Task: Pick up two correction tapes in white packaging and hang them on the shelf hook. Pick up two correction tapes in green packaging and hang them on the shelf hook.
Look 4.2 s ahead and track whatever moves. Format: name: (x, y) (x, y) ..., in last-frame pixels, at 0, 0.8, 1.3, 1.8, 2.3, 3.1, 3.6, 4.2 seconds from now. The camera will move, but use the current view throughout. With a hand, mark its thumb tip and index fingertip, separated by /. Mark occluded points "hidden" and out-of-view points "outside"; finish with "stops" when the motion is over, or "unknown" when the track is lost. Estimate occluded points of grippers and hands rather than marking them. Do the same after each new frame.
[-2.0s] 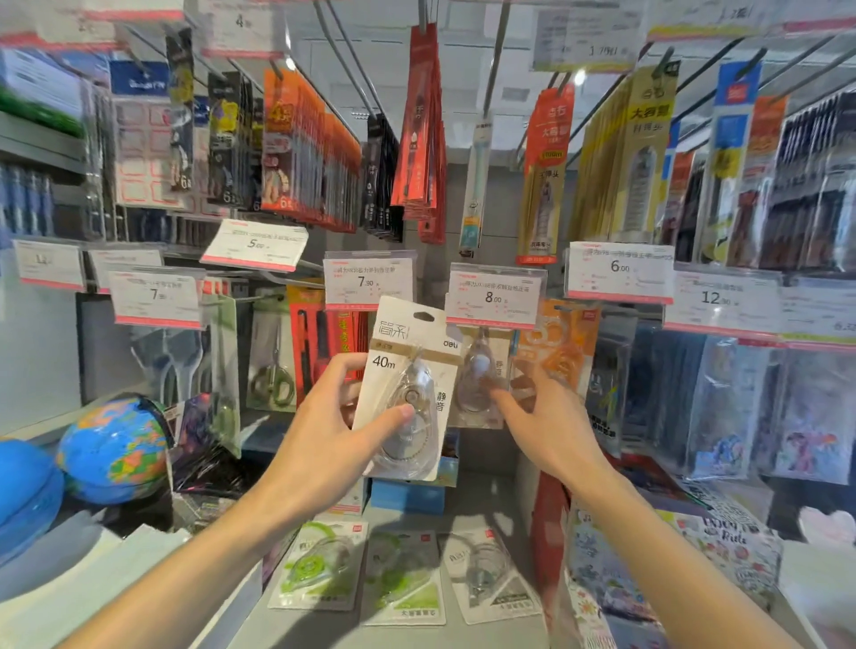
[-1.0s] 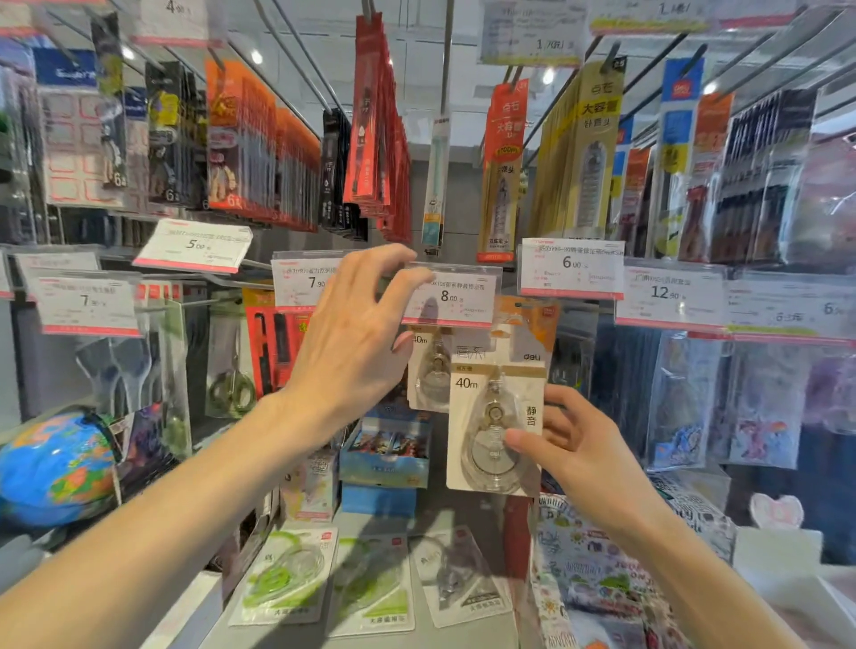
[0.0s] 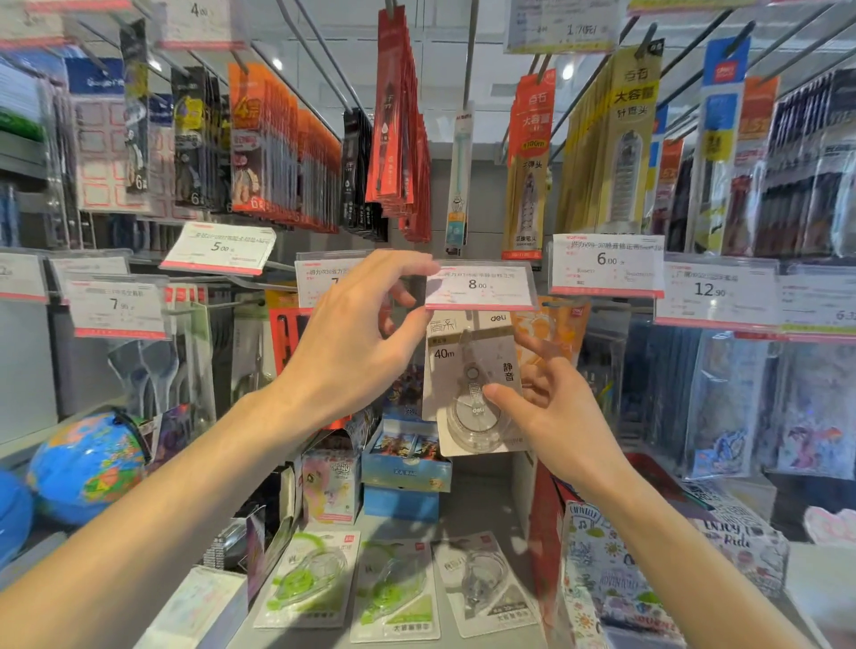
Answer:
white 40m correction tape pack: (475, 381) (458, 363) (462, 356) stops
green correction tape pack: (396, 589) (396, 589) (396, 589) (396, 589) (396, 589) (396, 589) (393, 579) (386, 549)
left hand: (425, 306)/(437, 267) (453, 363)/(428, 313) (425, 387)/(416, 362) (332, 531)/(329, 513) (260, 589)/(260, 566) (358, 545)/(370, 520) (350, 548)/(354, 532) (353, 511)/(357, 495)
right hand: (491, 386)/(515, 338) (471, 372)/(497, 328) (508, 389)/(513, 370) (484, 543)/(478, 527) (429, 630)/(428, 616) (365, 574)/(411, 575) (376, 575)/(420, 563) (385, 543)/(414, 522)

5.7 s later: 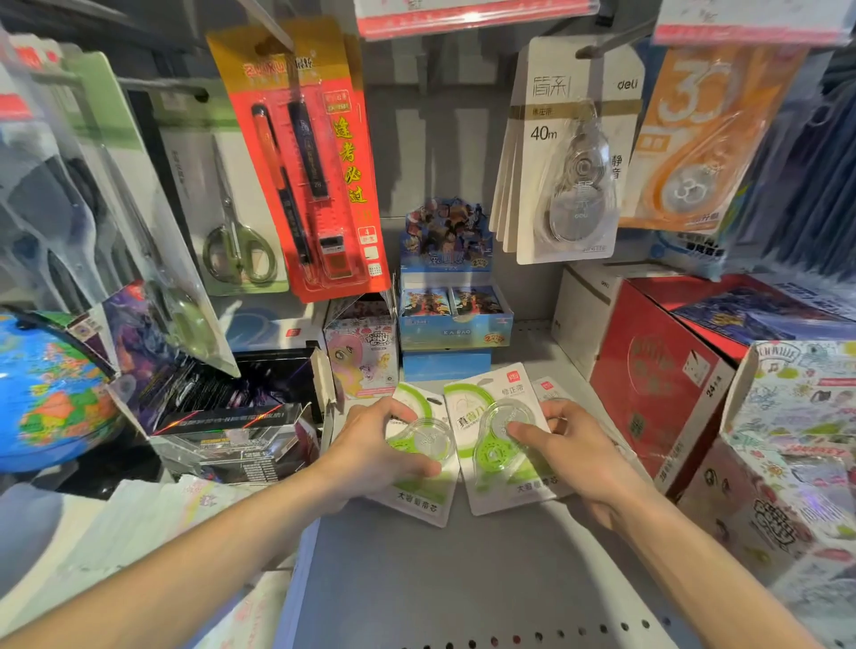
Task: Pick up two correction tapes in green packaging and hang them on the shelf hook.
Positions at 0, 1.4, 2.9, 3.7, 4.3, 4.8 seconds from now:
green correction tape pack: (500, 439) (656, 321) (665, 198) (510, 146) (460, 154) (494, 40)
green correction tape pack: (417, 452) (424, 326) (383, 152) (318, 140) (311, 260) (450, 270)
left hand: (442, 464)/(417, 418) (424, 357)/(368, 285) (374, 190)/outside (320, 159)/outside (310, 266)/(221, 200) (437, 263)/(408, 212)
right hand: (506, 424)/(522, 416) (657, 350)/(681, 293) (620, 247)/(658, 171) (503, 159)/(548, 111) (497, 154)/(508, 136) (492, 270)/(500, 234)

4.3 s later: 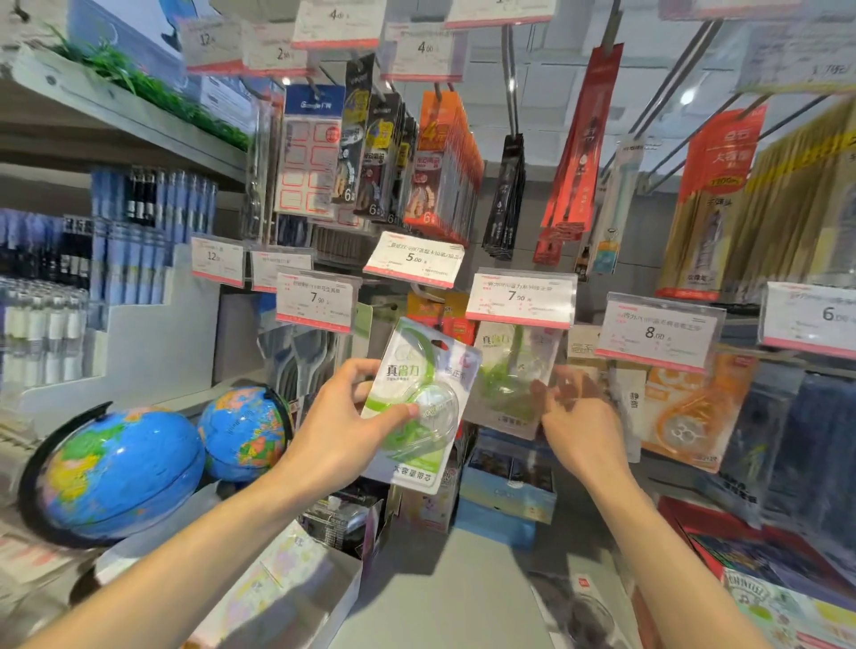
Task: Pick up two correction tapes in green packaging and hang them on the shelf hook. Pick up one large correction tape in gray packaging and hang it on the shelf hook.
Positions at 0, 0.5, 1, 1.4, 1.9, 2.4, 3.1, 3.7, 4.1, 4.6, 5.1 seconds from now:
green correction tape pack: (514, 372) (519, 340) (519, 340) hidden hidden hidden hidden hidden hidden hidden hidden
green correction tape pack: (419, 405) (489, 433) (528, 429) (527, 395) (514, 377) (512, 378) (511, 367) (514, 359) stops
7.90 price tag: (522, 297) (522, 297) (517, 297) (518, 280) (517, 284) (516, 303) stops
left hand: (418, 408)/(394, 372) (479, 425)/(472, 396) (482, 334)/(474, 301) (474, 282)/(472, 278) (473, 294)/(470, 284) (478, 373)/(472, 336) (494, 356)/(474, 321) (470, 396)/(463, 374) (451, 528)/(455, 514) (506, 565)/(513, 560) (541, 580)/(539, 571)
right hand: (537, 377)/(552, 367) (510, 439)/(523, 421) (542, 440)/(559, 408) (540, 408)/(558, 376) (530, 376)/(551, 339) (532, 372)/(570, 331) (523, 365)/(561, 335) (564, 434)/(572, 419) (586, 592)/(584, 579) (591, 637)/(586, 626) (556, 616)/(594, 598)

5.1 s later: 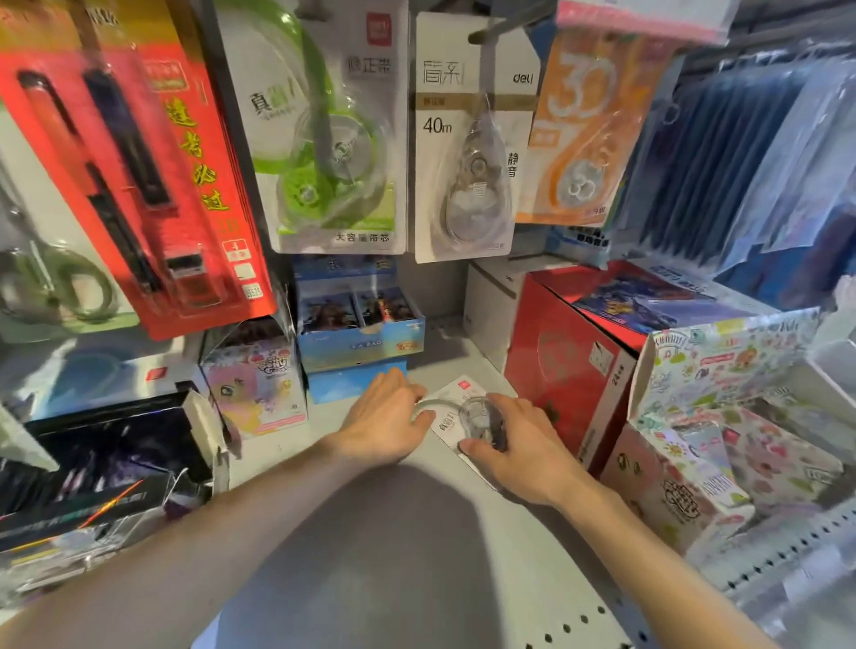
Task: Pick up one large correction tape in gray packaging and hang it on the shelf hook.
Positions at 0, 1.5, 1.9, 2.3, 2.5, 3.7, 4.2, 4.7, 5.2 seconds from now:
gray correction tape pack: (471, 426) (511, 355) (566, 333) (534, 268) (520, 259) (405, 109) (379, 145) (357, 152) (342, 146)
left hand: (432, 410)/(423, 399) (433, 322)/(438, 325) (456, 276)/(453, 266) (321, 204)/(300, 175) (209, 26)/(208, 31) outside outside (309, 178)/(226, 71) (318, 123)/(210, 49)
right hand: (462, 439)/(484, 398) (529, 357)/(543, 292) (580, 348)/(584, 233) (543, 305)/(586, 178) (527, 294)/(576, 180) (422, 141)/(502, 52) (404, 159)/(449, 51) (388, 171)/(382, 111) (380, 123)/(419, 77)

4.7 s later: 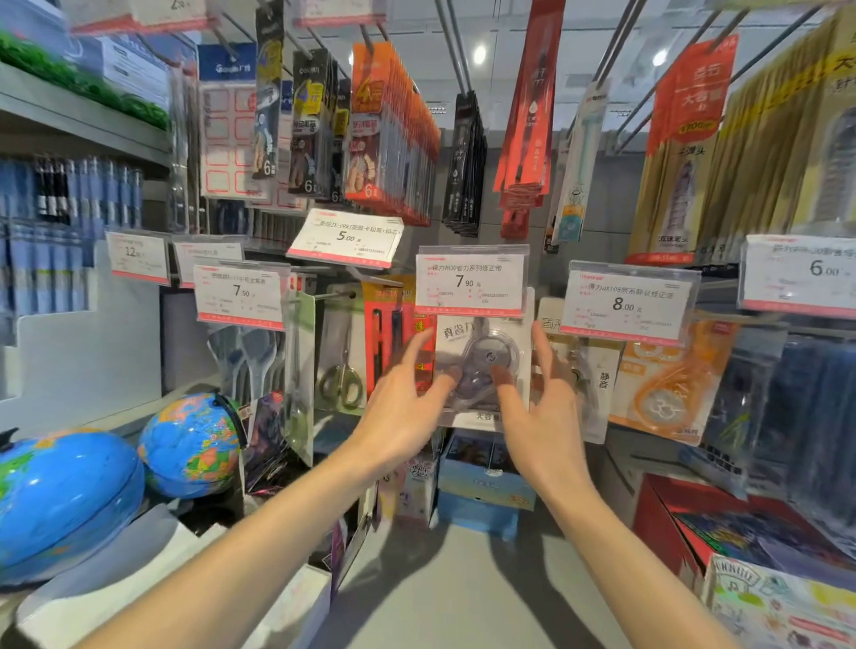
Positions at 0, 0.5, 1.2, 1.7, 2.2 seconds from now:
left hand: (456, 369)/(439, 321) (470, 345)/(438, 309) (467, 344)/(434, 303) (495, 353)/(430, 300) (462, 370)/(429, 318)
right hand: (498, 371)/(504, 343) (496, 351)/(538, 325) (500, 347)/(530, 320) (566, 406)/(585, 367) (583, 407)/(602, 383)

